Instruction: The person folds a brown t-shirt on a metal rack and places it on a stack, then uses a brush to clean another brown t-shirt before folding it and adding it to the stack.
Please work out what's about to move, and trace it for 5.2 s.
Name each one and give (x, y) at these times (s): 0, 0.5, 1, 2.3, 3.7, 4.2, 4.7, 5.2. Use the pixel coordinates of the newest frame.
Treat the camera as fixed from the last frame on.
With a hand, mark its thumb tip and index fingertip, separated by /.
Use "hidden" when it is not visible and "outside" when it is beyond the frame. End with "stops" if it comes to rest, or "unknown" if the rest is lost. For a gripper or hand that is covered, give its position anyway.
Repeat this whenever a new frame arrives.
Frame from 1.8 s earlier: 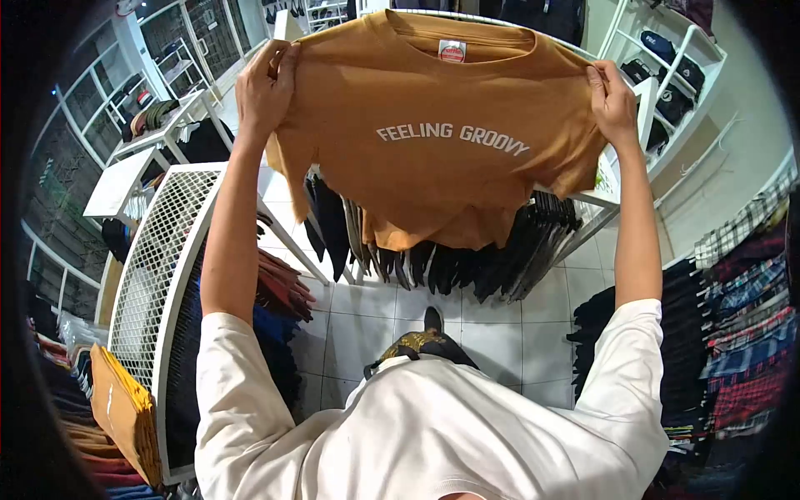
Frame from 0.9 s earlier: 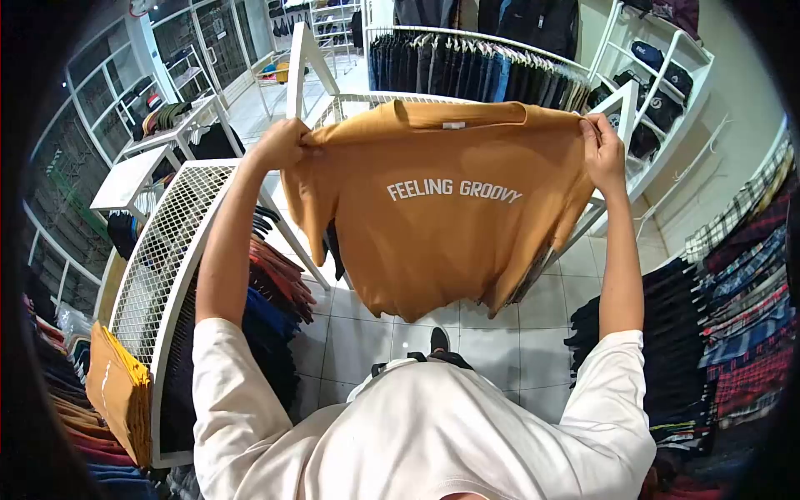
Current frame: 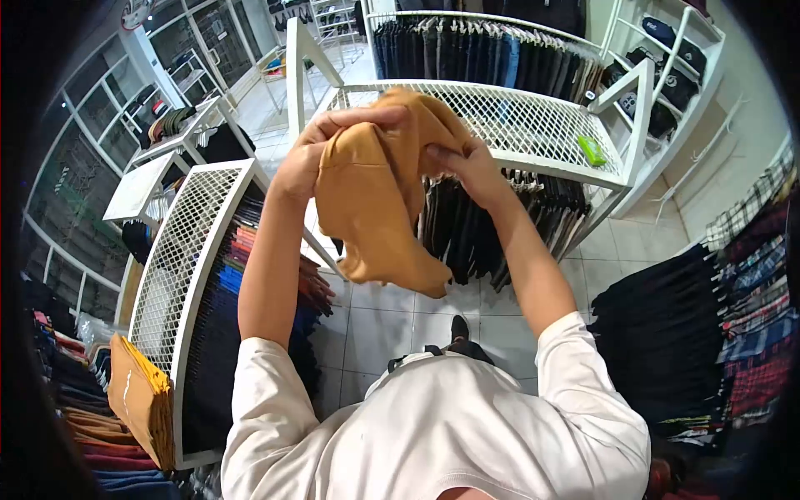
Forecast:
brown "Feeling Groovy" t-shirt: (381, 194) (416, 210) (433, 158) (434, 175) (451, 127) (447, 148) (445, 145) (446, 133)
left hand: (367, 141)/(395, 115) (385, 166)/(390, 167) (437, 60)/(443, 57) (275, 88)/(280, 93) (336, 77)/(343, 82) (352, 106)/(348, 93) (341, 83)/(343, 87) (364, 79)/(366, 77)
right hand: (429, 152)/(426, 128) (434, 138)/(423, 123) (443, 215)/(446, 196) (616, 142)/(608, 137) (568, 109)/(567, 109) (554, 113)/(553, 110) (561, 107)/(563, 109) (517, 98)/(522, 95)

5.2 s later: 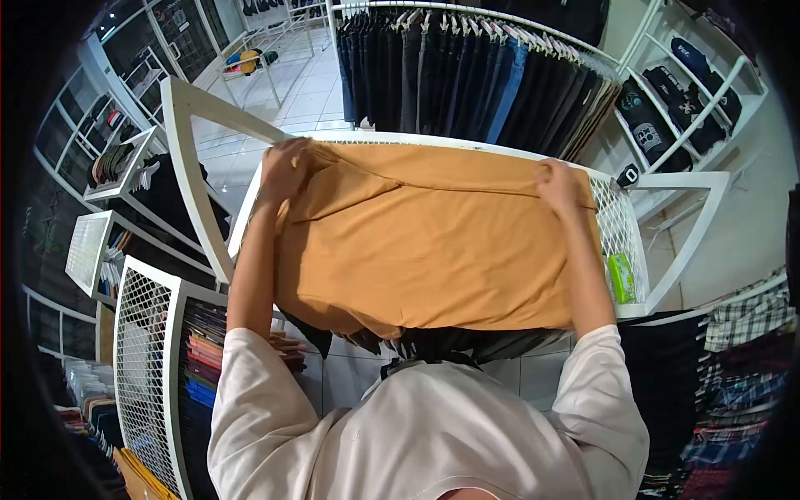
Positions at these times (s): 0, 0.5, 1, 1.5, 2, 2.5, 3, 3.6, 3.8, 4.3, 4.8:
brown "Feeling Groovy" t-shirt: (431, 240) (404, 250) (402, 260) (418, 285) (456, 271) (451, 216) (436, 205) (399, 211) (399, 213) (397, 207) (394, 206)
left hand: (305, 150)/(310, 140) (276, 269)/(255, 258) (348, 363)/(345, 351) (253, 362)/(264, 342) (222, 292)/(240, 274) (272, 138)/(294, 137) (311, 195)/(294, 187) (263, 238)/(265, 247) (263, 242)/(253, 253) (267, 232)/(259, 228) (335, 248)/(316, 218)
right hand: (536, 173)/(543, 164) (404, 300)/(405, 287) (418, 331)/(418, 311) (528, 328)/(540, 311) (586, 325)/(590, 313) (600, 220)/(603, 209) (556, 194)/(568, 184) (372, 178)/(389, 159) (372, 183)/(388, 160) (366, 157)/(383, 148) (364, 146)/(371, 135)

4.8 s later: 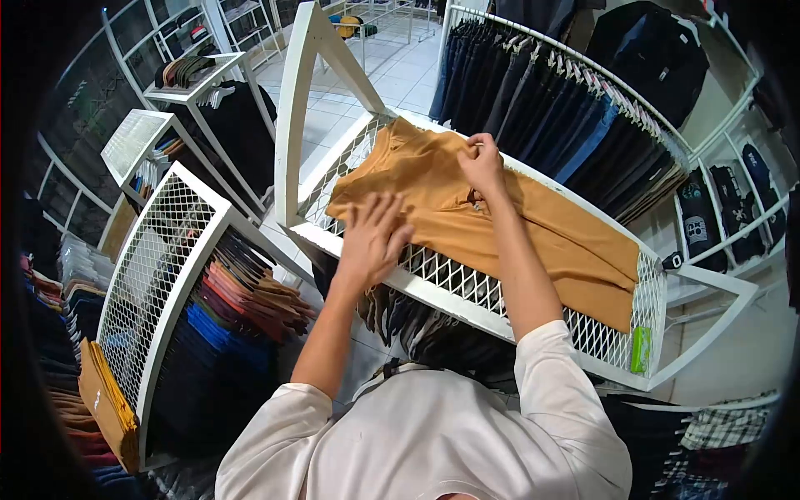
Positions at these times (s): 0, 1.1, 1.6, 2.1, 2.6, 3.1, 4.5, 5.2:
brown "Feeling Groovy" t-shirt: (478, 215) (516, 233) (534, 241) (526, 234) (442, 189) (420, 197) (498, 265) (461, 282)
left hand: (414, 233)/(403, 199) (518, 334)/(524, 316) (619, 337)/(622, 325) (602, 266)/(597, 268) (355, 179)/(367, 189) (338, 189)/(323, 199) (432, 315)/(402, 295) (461, 359)/(441, 331)
right hand: (465, 150)/(475, 142) (609, 316)/(620, 310) (631, 248)/(633, 240) (632, 203)/(624, 201) (448, 97)/(445, 102) (397, 125)/(409, 122) (553, 323)/(546, 309) (540, 237)/(551, 215)

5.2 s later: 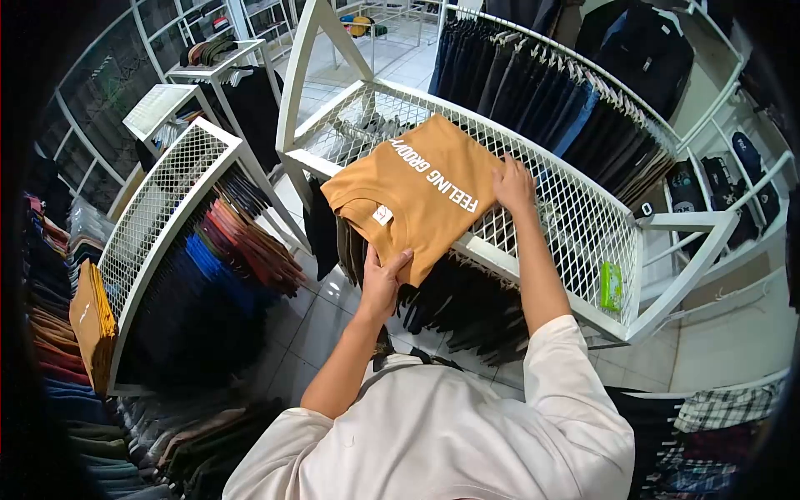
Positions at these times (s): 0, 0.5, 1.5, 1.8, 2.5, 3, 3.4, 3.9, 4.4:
brown "Feeling Groovy" t-shirt: (416, 194) (430, 204) (419, 209) (318, 213) (105, 316) (95, 312) (93, 321) (95, 325) (90, 328)
left hand: (408, 251)/(394, 229) (333, 206)/(358, 200) (354, 193)/(350, 184) (257, 222)/(260, 206) (70, 349)/(71, 340) (60, 321)/(71, 320) (81, 359)/(82, 359) (87, 370)/(87, 368) (91, 381)/(85, 378)
right hand: (494, 168)/(506, 152) (478, 235)/(489, 232) (436, 158)/(446, 162) (348, 178)/(349, 174) (92, 297)/(88, 282) (78, 280)/(83, 282) (83, 318)/(92, 298) (92, 326)/(94, 304) (98, 333)/(95, 323)

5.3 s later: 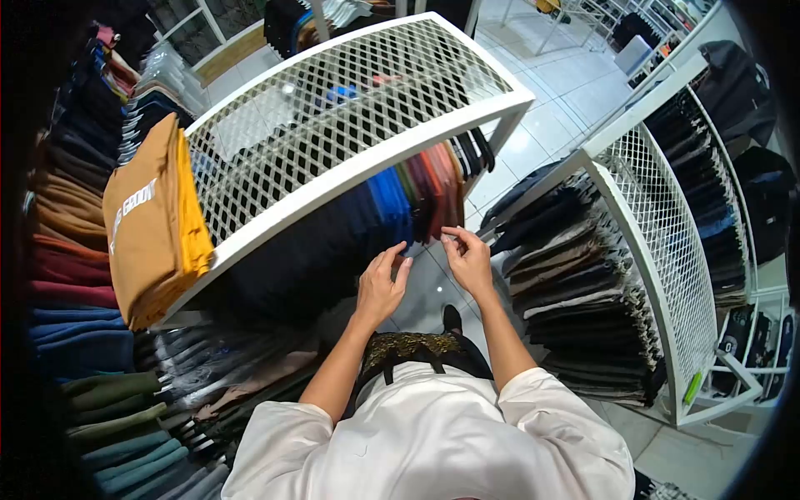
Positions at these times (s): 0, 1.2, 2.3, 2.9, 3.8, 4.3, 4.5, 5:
brown printed t-shirt on a black hanger: hidden (448, 156) (491, 231) (558, 368) (658, 423) (655, 406) (641, 408) (609, 409)
green brush: (694, 386) (694, 386) (694, 386) (694, 386) (694, 388) (689, 408) (667, 403) (645, 410)
left hand: (407, 261)/(402, 245) (445, 179)/(445, 156) (460, 216)/(452, 195) (572, 319)/(587, 310) (693, 392)/(682, 378) (687, 374)/(672, 361) (676, 375)/(658, 365) (648, 371)/(632, 364)
right hand: (444, 239)/(446, 231) (445, 156)/(449, 151) (510, 264)/(510, 252) (614, 386)/(618, 376) (694, 396)/(701, 393) (690, 416)/(705, 417) (666, 415)/(690, 417) (646, 420)/(673, 426)

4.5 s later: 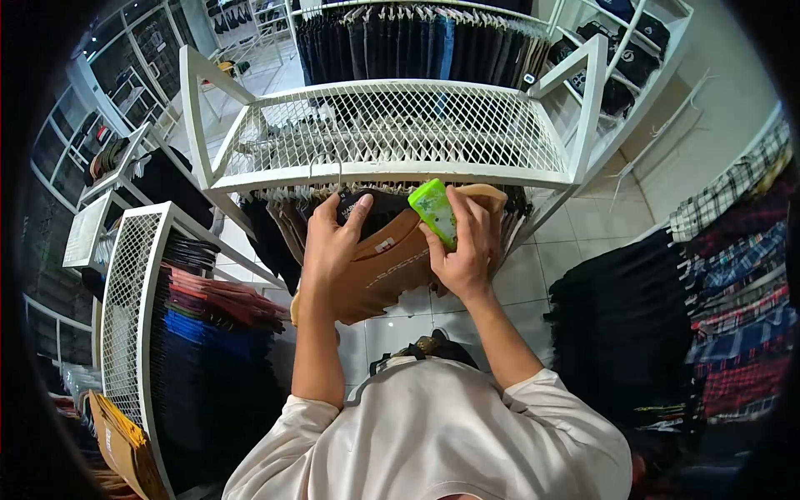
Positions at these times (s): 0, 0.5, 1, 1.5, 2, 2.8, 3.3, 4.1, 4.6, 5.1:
brown printed t-shirt on a black hanger: (394, 260) (345, 304) (329, 308) (327, 304) (323, 313) (296, 322) (276, 317) (279, 309) (282, 310) (278, 326)
green brush: (436, 212) (404, 255) (380, 263) (386, 252) (394, 244) (369, 249) (345, 261) (407, 210) (395, 225) (398, 228)
left hand: (366, 199)/(347, 219) (309, 246)/(310, 256) (291, 264)/(291, 276) (286, 264)/(289, 277) (278, 275)/(280, 283) (284, 334)/(285, 299) (290, 327)/(300, 301) (289, 324)/(301, 303) (285, 326)/(299, 301) (266, 320)/(261, 303)
right hand: (427, 227)/(452, 189) (391, 266)/(419, 231) (362, 274)/(380, 245) (372, 263)/(385, 232) (377, 253)/(396, 220) (353, 268)/(362, 224) (332, 285)/(329, 239) (393, 224)/(402, 195) (377, 242)/(386, 212) (397, 229)/(387, 202)

